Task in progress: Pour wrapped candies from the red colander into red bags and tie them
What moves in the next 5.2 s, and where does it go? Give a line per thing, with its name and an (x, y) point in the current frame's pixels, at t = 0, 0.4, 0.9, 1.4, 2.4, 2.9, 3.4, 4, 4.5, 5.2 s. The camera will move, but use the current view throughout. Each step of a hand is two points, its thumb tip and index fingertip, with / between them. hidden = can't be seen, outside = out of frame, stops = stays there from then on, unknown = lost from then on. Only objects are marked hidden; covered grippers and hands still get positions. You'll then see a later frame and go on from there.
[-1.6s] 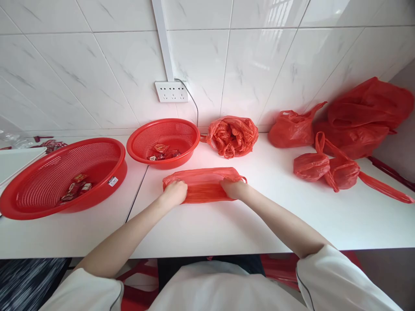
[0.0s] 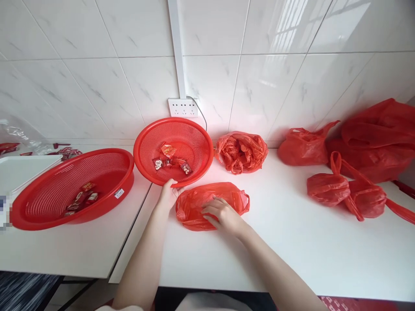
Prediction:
red plastic colander: (173, 152) (190, 143) (215, 154) (201, 147) (196, 141) (195, 140) (186, 134) (217, 145) (180, 134) (183, 129)
thin red plastic bag: (209, 206) (212, 205) (212, 205) (212, 205) (212, 205) (212, 205) (212, 205) (212, 205) (212, 205) (216, 199)
small red and white candy: (158, 164) (176, 173) hidden hidden (209, 196) stops
small dark red candy: (186, 168) (206, 177) hidden hidden (210, 175) (218, 188) (218, 198) (218, 196) stops
small dark red candy: (168, 162) (185, 173) (189, 174) (193, 176) (190, 174) (193, 174) (190, 171) (207, 187) (222, 201) (225, 185)
orange-red patterned candy packet: (169, 150) (184, 160) (198, 169) (190, 165) (186, 163) (188, 163) (183, 161) (203, 170) (183, 163) (186, 162)
red candy packet: (180, 162) (200, 166) (204, 168) (208, 170) (204, 168) (205, 167) (201, 163) (218, 172) (199, 161) (203, 160)
left hand: (178, 180)/(178, 180) (188, 187)/(195, 182) (201, 196)/(204, 195) (195, 190)/(201, 185) (195, 189)/(200, 184) (194, 189)/(199, 184) (190, 186)/(193, 179) (201, 195)/(205, 189) (185, 183)/(188, 177) (188, 185)/(192, 176)
right hand: (207, 215)/(202, 215) (208, 201)/(202, 198) (205, 173)/(203, 163) (205, 192)/(199, 186) (211, 194)/(211, 183) (221, 194)/(215, 189) (229, 204)/(214, 198) (203, 194)/(201, 182) (221, 196)/(218, 199) (235, 184)/(233, 181)

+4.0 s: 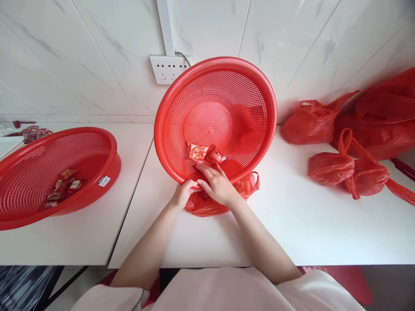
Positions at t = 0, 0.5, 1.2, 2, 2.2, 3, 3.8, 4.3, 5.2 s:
red plastic colander: (215, 124) (167, 108) (169, 102) (236, 128) (227, 127) (228, 128) (167, 114) (168, 113) (178, 114)
small dark red candy: (203, 174) (221, 188) (223, 172) (223, 172) (223, 172) (223, 172) (223, 172) (223, 172) hidden
orange-red patterned candy packet: (197, 153) (174, 146) (177, 145) (210, 156) (208, 156) (237, 165) (224, 178) (239, 174) (220, 188)
red candy packet: (215, 156) (193, 143) (198, 143) (230, 166) (227, 164) (222, 169) (197, 152) (196, 153) (202, 156)
left hand: (197, 182)/(201, 175) (177, 171)/(180, 163) (181, 173)/(185, 162) (204, 188)/(210, 182) (204, 187)/(210, 181) (201, 184)/(207, 178) (175, 170)/(177, 170) (176, 170)/(177, 170) (181, 173)/(184, 170)
right hand: (199, 183)/(196, 168) (219, 183)/(215, 186) (234, 168)/(232, 165) (200, 182)/(206, 158) (203, 179)/(206, 159) (229, 165)/(227, 162) (231, 165)/(223, 172) (241, 162)/(237, 164) (227, 179)/(222, 179)

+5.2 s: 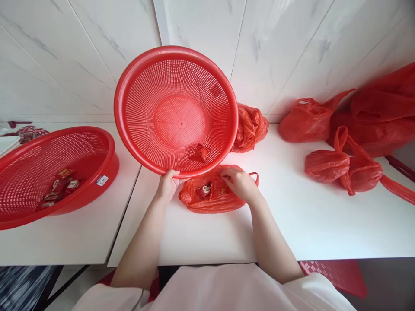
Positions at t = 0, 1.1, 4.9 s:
red plastic colander: (176, 112) (177, 133) (27, 184)
red candy packet: (200, 154) (224, 170) hidden
left hand: (180, 171)/(183, 169) (160, 165)/(172, 163) (169, 192)/(168, 187)
right hand: (225, 177)/(220, 176) (227, 172)/(224, 166) (170, 203)/(159, 192)

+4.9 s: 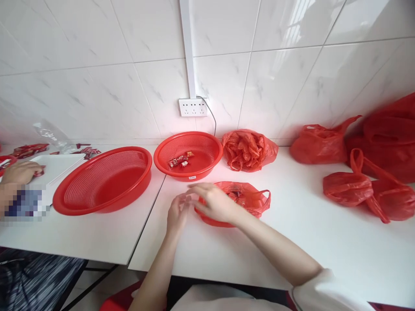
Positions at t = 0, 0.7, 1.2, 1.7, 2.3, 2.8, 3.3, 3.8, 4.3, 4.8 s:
thin red plastic bag: (232, 203) (231, 198) (244, 190) (228, 193) (223, 185) (227, 184) (229, 190) (227, 188) (239, 196) (240, 193)
left hand: (190, 198)/(188, 195) (194, 188)/(192, 190) (209, 161)/(199, 137) (224, 159)/(233, 175) (210, 150)/(223, 148) (217, 178)/(228, 180) (222, 167)/(224, 167) (225, 171)/(225, 169) (216, 166)/(225, 164) (230, 171)/(232, 171)
right hand: (192, 201)/(185, 193) (265, 170)/(261, 164) (280, 147)/(279, 141) (235, 165)/(228, 162) (255, 176)/(253, 179) (242, 160)/(232, 158) (230, 167)/(228, 168) (237, 169)/(236, 172) (251, 153)/(263, 165) (247, 153)/(261, 163)

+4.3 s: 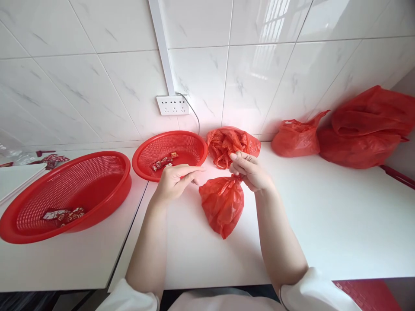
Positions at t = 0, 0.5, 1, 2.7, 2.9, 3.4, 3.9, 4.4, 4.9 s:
thin red plastic bag: (222, 204) (222, 202) (213, 195) (386, 202) stops
thin red plastic bag: hidden hidden hidden hidden hidden hidden (228, 133) (207, 158) (217, 160)
left hand: (197, 173)/(206, 169) (213, 175)/(216, 175) (180, 157)/(189, 158) (192, 175)/(192, 174) (195, 177)/(195, 176) (208, 182)/(208, 181) (221, 171)/(217, 159) (201, 161)/(203, 161) (189, 156)/(189, 152)
right hand: (233, 156)/(246, 167) (229, 156)/(243, 165) (254, 142)/(242, 148) (336, 180)/(332, 176) (274, 174)/(270, 172) (236, 152)/(236, 142) (228, 153)/(230, 146) (227, 156)/(226, 160) (237, 157)/(245, 162)

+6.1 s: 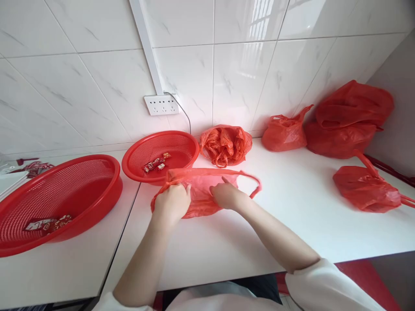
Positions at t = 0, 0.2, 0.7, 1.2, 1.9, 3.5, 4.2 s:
red colander with white sticker: (161, 156) (161, 156) (161, 156) (161, 156) (161, 155) hidden (193, 144)
thin red plastic bag: (201, 192) (197, 206) (198, 210) (199, 210) (193, 196) (203, 217) (203, 217)
small red and silver candy: hidden hidden hidden hidden hidden (202, 199) (205, 222)
left hand: (188, 186)/(182, 196) (175, 209)/(169, 211) (187, 228)/(197, 200) (183, 225)/(190, 199) (163, 179)/(166, 177) unknown

